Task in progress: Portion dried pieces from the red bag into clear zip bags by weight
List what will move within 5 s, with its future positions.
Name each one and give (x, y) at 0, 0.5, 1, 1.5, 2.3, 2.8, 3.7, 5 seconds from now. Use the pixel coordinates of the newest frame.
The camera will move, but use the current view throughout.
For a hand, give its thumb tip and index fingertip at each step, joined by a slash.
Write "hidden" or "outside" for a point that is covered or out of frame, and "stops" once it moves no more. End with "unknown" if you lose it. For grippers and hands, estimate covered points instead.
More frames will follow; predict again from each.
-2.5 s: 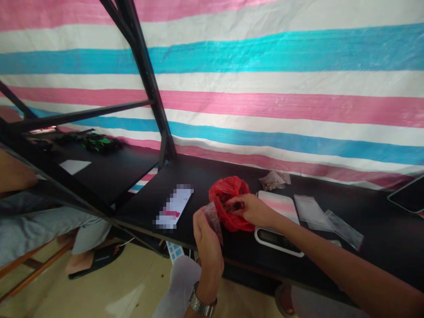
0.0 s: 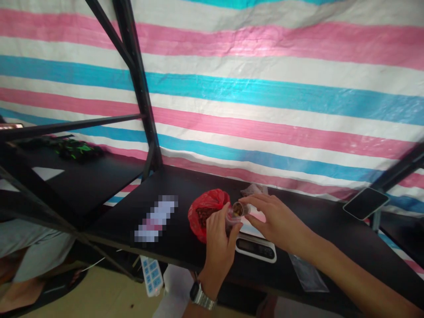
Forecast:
clear zip bag with dried pieces: (233, 221) (232, 221) (180, 230) (182, 230) (205, 226) (209, 221) (224, 223) (280, 195)
small clear scoop cup: (240, 208) (234, 213) (213, 217) (208, 219) (210, 218) (220, 208) hidden (240, 204)
left hand: (235, 222)/(230, 206) (234, 222)/(229, 203) (184, 230)/(178, 214) (179, 225)/(183, 214) (209, 227)/(200, 207) (209, 223)/(204, 207) (227, 223)/(222, 207) (274, 186)/(277, 187)
right hand: (245, 213)/(235, 204) (245, 212)/(230, 206) (219, 220)/(213, 216) (206, 221)/(200, 217) (223, 215)/(207, 209) (224, 213)/(215, 204) (235, 229)/(229, 224) (290, 186)/(285, 190)

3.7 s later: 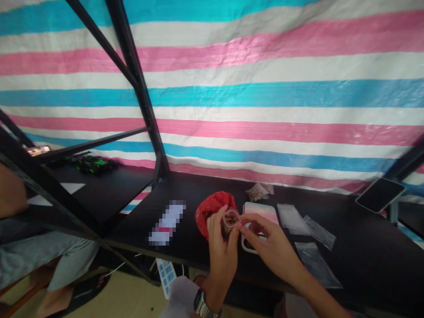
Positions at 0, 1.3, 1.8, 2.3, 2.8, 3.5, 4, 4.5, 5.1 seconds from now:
clear zip bag with dried pieces: (230, 222) (283, 192) (251, 215) (220, 231) (220, 230) (220, 230) (239, 217) (264, 212) (266, 219)
left hand: (233, 221)/(227, 207) (277, 183)/(281, 184) (244, 203)/(247, 208) (208, 220)/(214, 229) (206, 223)/(209, 228) (210, 222)/(215, 227) (230, 216)/(235, 215) (261, 198)/(261, 203) (262, 205)/(263, 210)
right hand: (240, 227)/(235, 222) (293, 182)/(288, 187) (254, 202)/(248, 201) (217, 213)/(216, 222) (217, 216)/(217, 225) (221, 215)/(219, 218) (247, 211)/(244, 215) (270, 199)/(267, 203) (267, 205)/(264, 210)

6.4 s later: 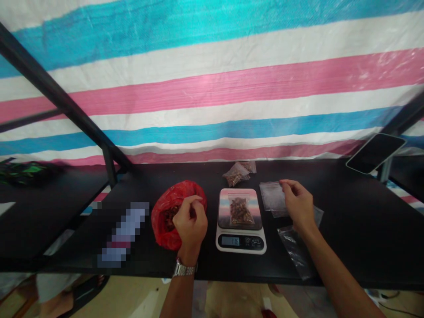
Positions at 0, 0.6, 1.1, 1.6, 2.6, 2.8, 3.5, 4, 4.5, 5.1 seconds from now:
clear zip bag with dried pieces: (240, 211) (240, 211) (240, 211) (236, 214) (227, 221) (229, 221) (192, 249) (169, 239) (180, 234) (177, 236)
left hand: (194, 202)/(201, 201) (203, 199)/(210, 198) (201, 200)/(209, 200) (220, 200)/(225, 196) (226, 212)/(225, 216) (230, 212)/(225, 216) (176, 237)/(191, 230) (159, 232)/(168, 222) (167, 229)/(182, 223) (174, 228)/(187, 220)
right hand: (282, 184)/(277, 183) (256, 191)/(252, 193) (252, 191)/(250, 193) (244, 196)/(241, 202) (238, 210)/(234, 205) (236, 213)/(228, 209) (195, 219)/(193, 228) (172, 217)/(171, 213) (179, 219)/(178, 211) (172, 222)/(176, 214)

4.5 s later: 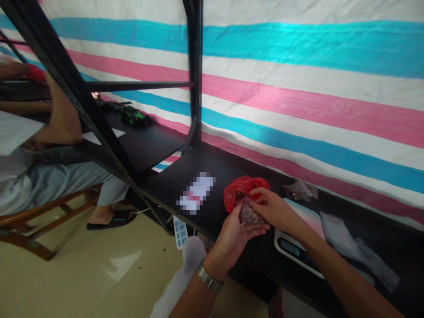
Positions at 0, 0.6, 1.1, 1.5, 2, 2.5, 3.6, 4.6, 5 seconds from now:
clear zip bag with dried pieces: (251, 214) (252, 214) (287, 219) (311, 221) (315, 222) (315, 222) (315, 222) (332, 220) (335, 223)
left hand: (241, 204)/(258, 206) (249, 206)/(256, 206) (275, 215)/(280, 209) (296, 209)/(299, 210) (287, 205)/(291, 207) (281, 206)/(283, 208) (292, 205)/(292, 205) (342, 205)/(324, 208) (341, 210)/(330, 209)
right hand: (250, 201)/(247, 195) (255, 201)/(253, 196) (304, 213)/(299, 214) (320, 207)/(317, 204) (374, 228)/(362, 223) (379, 228)/(367, 224) (335, 211)/(328, 203) (359, 209)/(351, 200) (356, 207)/(354, 202)

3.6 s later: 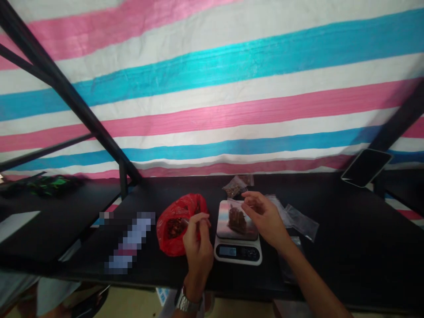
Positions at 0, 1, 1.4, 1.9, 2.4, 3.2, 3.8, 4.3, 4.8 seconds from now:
clear zip bag with dried pieces: (237, 218) (234, 216) (239, 217) (242, 215) (241, 216) (252, 190) (243, 186) stops
empty clear zip bag: (289, 263) (289, 263) (289, 263) (289, 263) (289, 263) (289, 263) (289, 263) (289, 263) (307, 263)
left hand: (204, 217)/(209, 215) (224, 203)/(224, 209) (234, 205)/(236, 204) (240, 204)/(242, 204) (239, 206)/(242, 210) (219, 201)/(219, 188) (210, 203)/(218, 199) (219, 211)/(221, 202) (212, 249)/(221, 239)
right hand: (242, 203)/(240, 196) (239, 199)/(244, 189) (241, 197)/(246, 190) (243, 199)/(248, 191) (241, 202)/(244, 194) (254, 178)/(256, 174) (249, 182)/(247, 181) (300, 269)/(297, 256) (319, 278)/(316, 266)

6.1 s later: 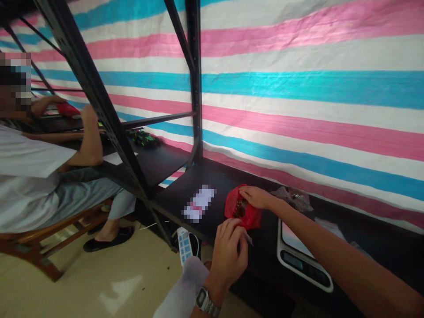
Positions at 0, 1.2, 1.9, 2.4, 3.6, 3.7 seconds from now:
empty clear zip bag: (246, 237) (254, 222) (295, 240) (282, 242) (227, 214) (229, 215)
left hand: (240, 235)/(248, 236) (265, 219)/(253, 220) (301, 243)/(296, 225) (292, 241)/(290, 227) (234, 219)/(237, 214) (235, 221)/(236, 212)
right hand: (241, 191)/(237, 195) (264, 224)/(262, 221) (306, 234)/(293, 238) (291, 241)/(282, 241) (247, 207)/(245, 209) (245, 206)/(247, 207)

